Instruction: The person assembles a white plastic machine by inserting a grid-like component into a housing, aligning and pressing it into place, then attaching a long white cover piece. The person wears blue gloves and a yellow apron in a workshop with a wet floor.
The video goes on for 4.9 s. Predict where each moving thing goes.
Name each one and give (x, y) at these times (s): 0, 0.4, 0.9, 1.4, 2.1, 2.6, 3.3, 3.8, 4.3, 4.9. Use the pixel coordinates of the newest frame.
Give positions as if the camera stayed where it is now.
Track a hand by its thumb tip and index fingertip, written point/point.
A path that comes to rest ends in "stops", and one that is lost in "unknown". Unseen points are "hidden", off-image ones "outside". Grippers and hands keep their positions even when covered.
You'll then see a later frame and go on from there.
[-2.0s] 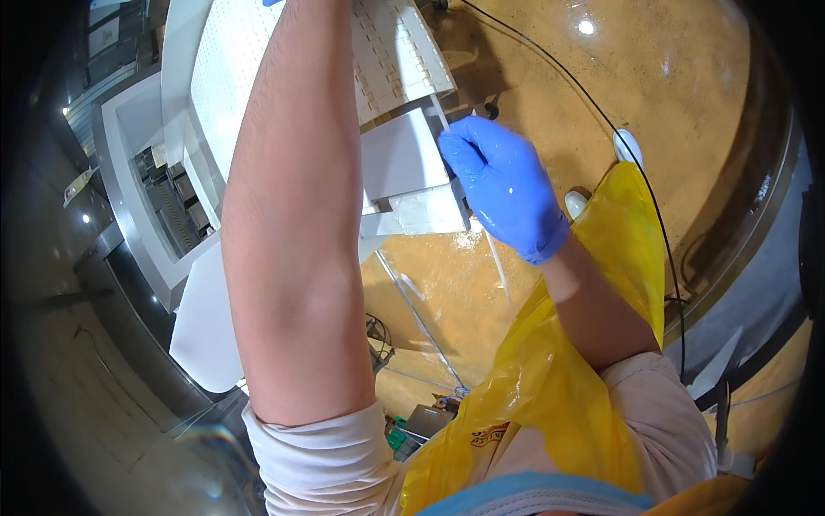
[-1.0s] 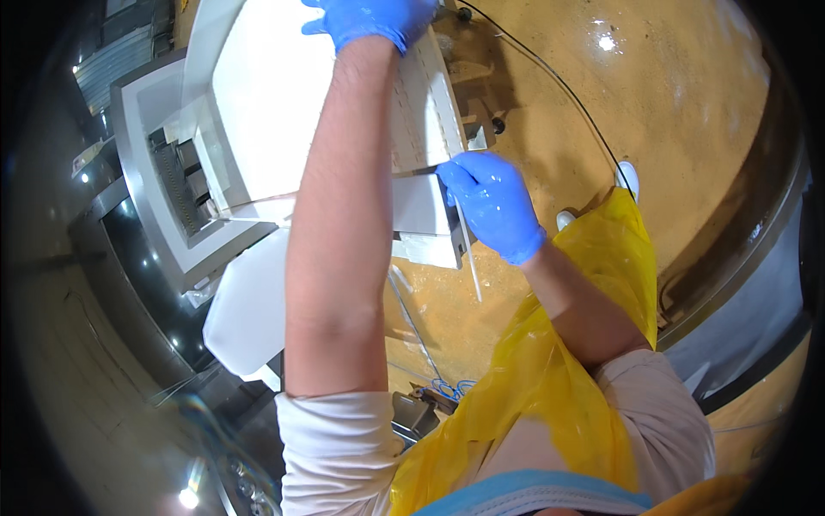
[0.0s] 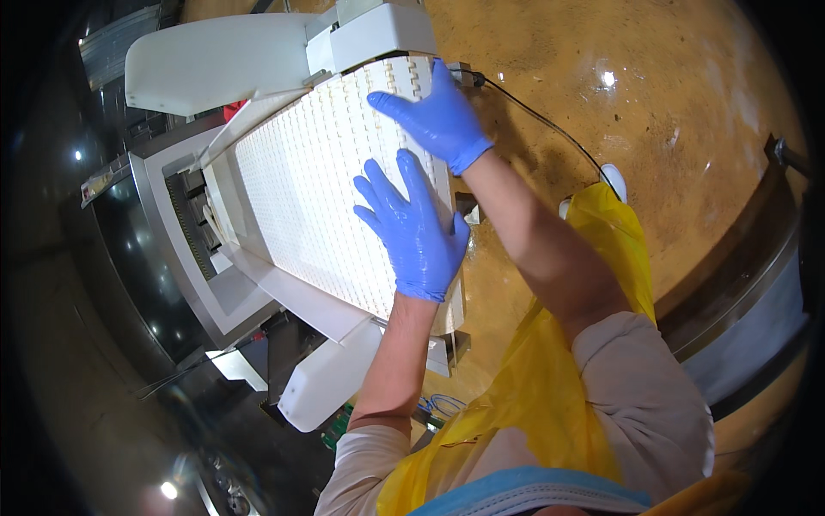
thin white plastic hinge rod: (454, 344) (454, 344) (454, 344) (454, 344) (452, 337) (454, 340) (451, 325) (454, 320) (453, 329) (453, 336)
white modular conveyor belt: (333, 193) (329, 187) (335, 182) (347, 201) (386, 208) (389, 202) (386, 204) (387, 188) (389, 190) (386, 194)
left hand: (453, 215)/(400, 155) (458, 215)/(401, 159) (448, 179)/(417, 105) (446, 168)/(429, 98) (436, 100)/(393, 37) (440, 98)/(408, 38) (443, 94)/(421, 42) (457, 88)/(441, 42) (461, 85)/(449, 45) (455, 80)/(446, 49)
right hand: (373, 103)/(426, 65) (377, 100)/(431, 62) (394, 88)/(431, 62) (458, 94)/(436, 83) (450, 343)/(454, 346) (452, 342)/(456, 343) (445, 323)/(448, 327) (451, 322)/(453, 326) (452, 334)/(455, 334) (457, 349)/(462, 336)

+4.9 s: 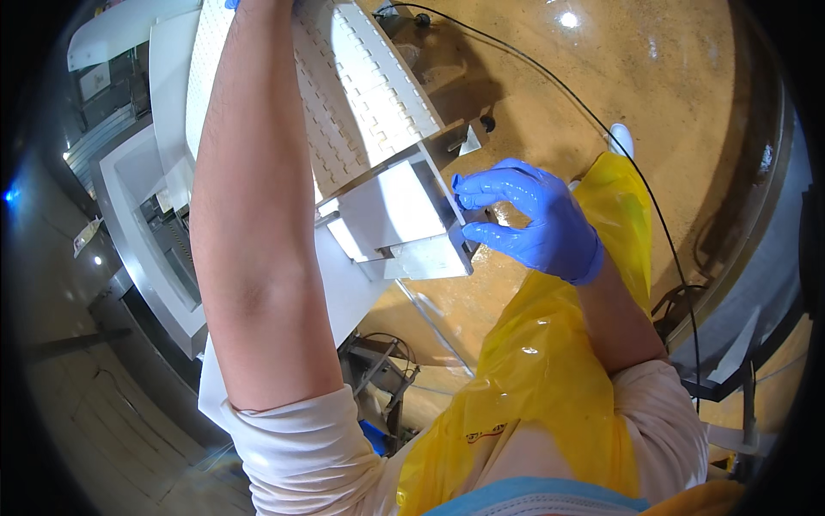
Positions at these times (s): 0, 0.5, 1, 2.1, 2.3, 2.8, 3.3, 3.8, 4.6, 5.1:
thin white plastic hinge rod: (441, 181) (440, 181) (437, 173) (427, 167) (427, 169) (432, 168) (434, 167) (434, 171) stops
white modular conveyor belt: (316, 84) (312, 86) (311, 86) (314, 83) (315, 85) (315, 83) (318, 90) (315, 92) (198, 54) (208, 94)
right hand: (472, 227)/(463, 185) (468, 234)/(463, 204) (465, 221)/(457, 191) (438, 194)/(417, 130) (437, 198)/(420, 138) (469, 178)/(456, 97) (445, 200)/(417, 117) (450, 117)/(438, 69) outside (459, 200)/(412, 103)

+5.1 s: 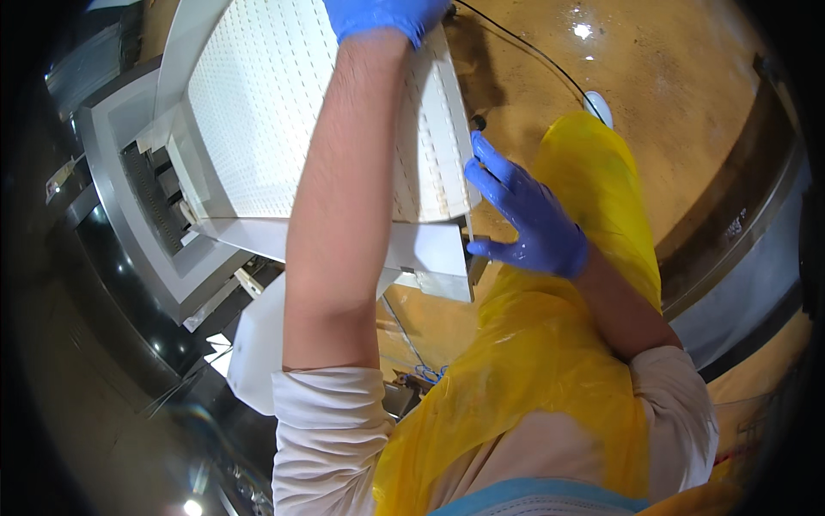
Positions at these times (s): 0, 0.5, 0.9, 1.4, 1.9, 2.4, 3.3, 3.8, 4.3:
thin white plastic hinge rod: (469, 228) (468, 216) (465, 217) (466, 196) hidden hidden hidden hidden hidden
white modular conveyor belt: (297, 110) (357, 83) (348, 89) (349, 86) (313, 88) (298, 105) (308, 93) (268, 103) (268, 103)
left hand: outside outside outside outside outside (416, 10)/outside (469, 89)/(384, 59) (217, 360)/(207, 352) (183, 287)/(183, 278)
right hand: (477, 243)/(470, 167) (463, 233)/(467, 190) (460, 227)/(467, 194) (456, 202)/(468, 178) (469, 198)/(484, 167) outside outside outside (477, 30)/(460, 28)

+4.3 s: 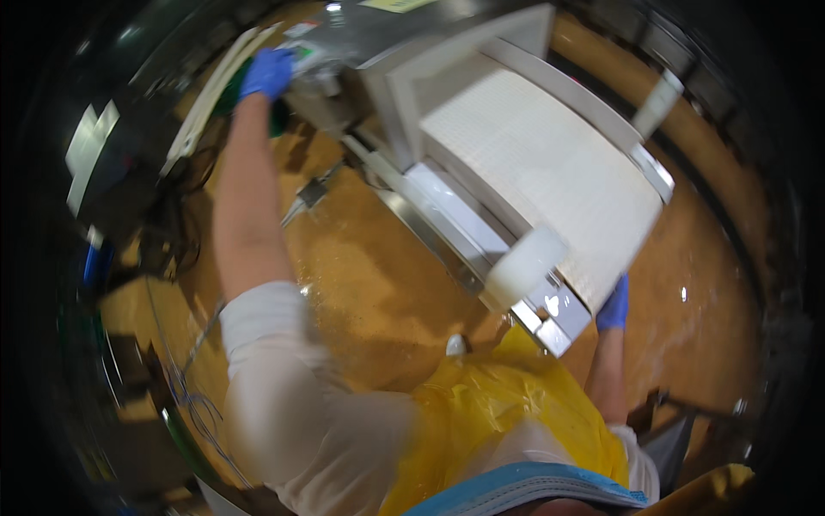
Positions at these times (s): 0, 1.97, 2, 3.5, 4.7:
left hand: (288, 56)/(292, 54) (353, 169)/(368, 167) (351, 161)/(370, 158) (292, 289)/(286, 298) (354, 163)/(357, 162)
right hand: (624, 271)/(610, 261) (557, 330)/(552, 321) (551, 328)/(547, 317) (517, 323)/(533, 271) (461, 249)/(457, 220)

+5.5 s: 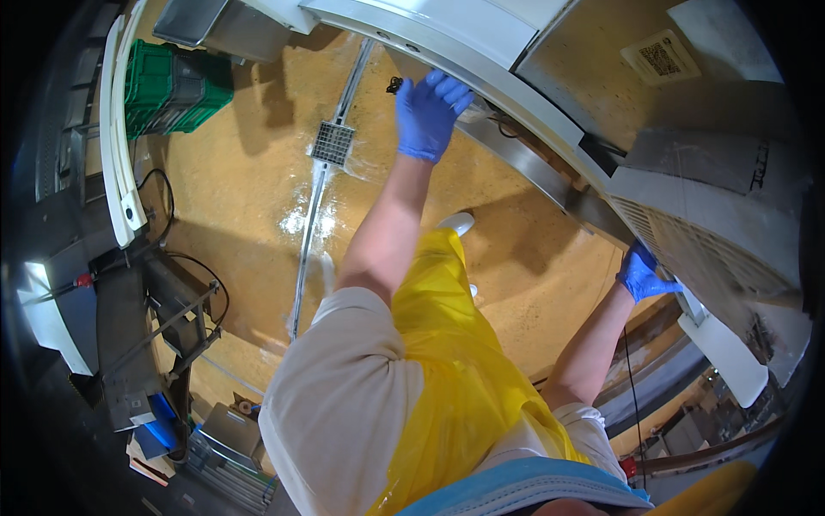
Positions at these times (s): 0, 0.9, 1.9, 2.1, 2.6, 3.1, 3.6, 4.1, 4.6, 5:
left hand: (411, 77)/(446, 73) (458, 100)/(451, 105) (514, 148)/(518, 132) (465, 124)/(467, 110) (338, 39)/(349, 28) outside (312, 73)/(324, 62) (304, 63)/(316, 54) (282, 150)/(294, 133) (286, 179)/(294, 168)
right hand: (687, 278)/(679, 236) (695, 301)/(685, 248) (694, 297)/(683, 240) (689, 301)/(681, 247) (692, 280)/(686, 242) (695, 295)/(694, 246) (679, 301)/(671, 259) (679, 288)/(671, 250) (639, 348)/(640, 299) unknown

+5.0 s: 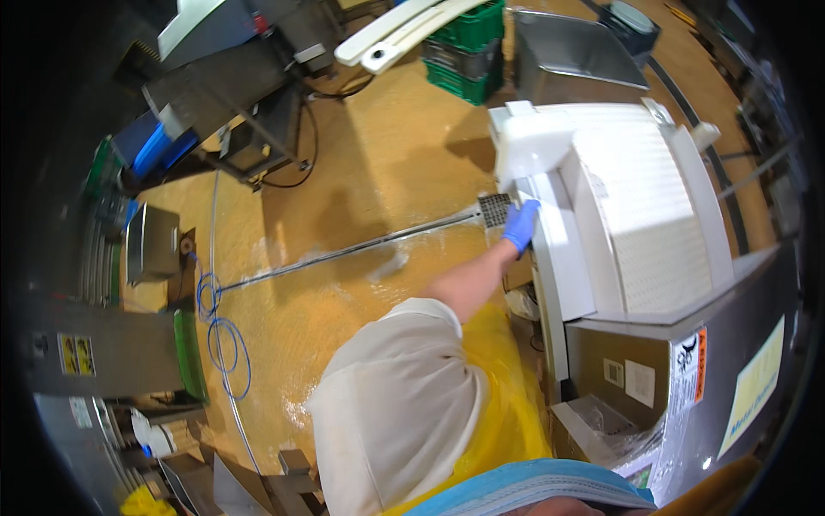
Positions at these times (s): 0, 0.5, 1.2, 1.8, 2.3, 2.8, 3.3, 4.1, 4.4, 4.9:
white modular conveyor belt: (638, 206) (637, 212) (557, 236) (561, 220) (544, 187) stops
wheeled metal detector conveyor machine: (670, 374) (667, 379) (586, 399) (573, 429) (624, 388) stops
long white plastic side rail with bearing: (438, 18) (438, 18) (438, 18) (438, 18) (438, 18) (438, 18) (439, 15) (454, 32) (454, 28) (482, 38)
left hand: (536, 201)/(528, 200) (535, 181)/(523, 174) (460, 199)/(475, 199) (441, 234)/(450, 227) (324, 222)/(325, 222) (350, 126)/(356, 124) (395, 41)/(394, 32) (420, 40)/(416, 45) (422, 33)/(414, 36) (480, 21)/(491, 26)

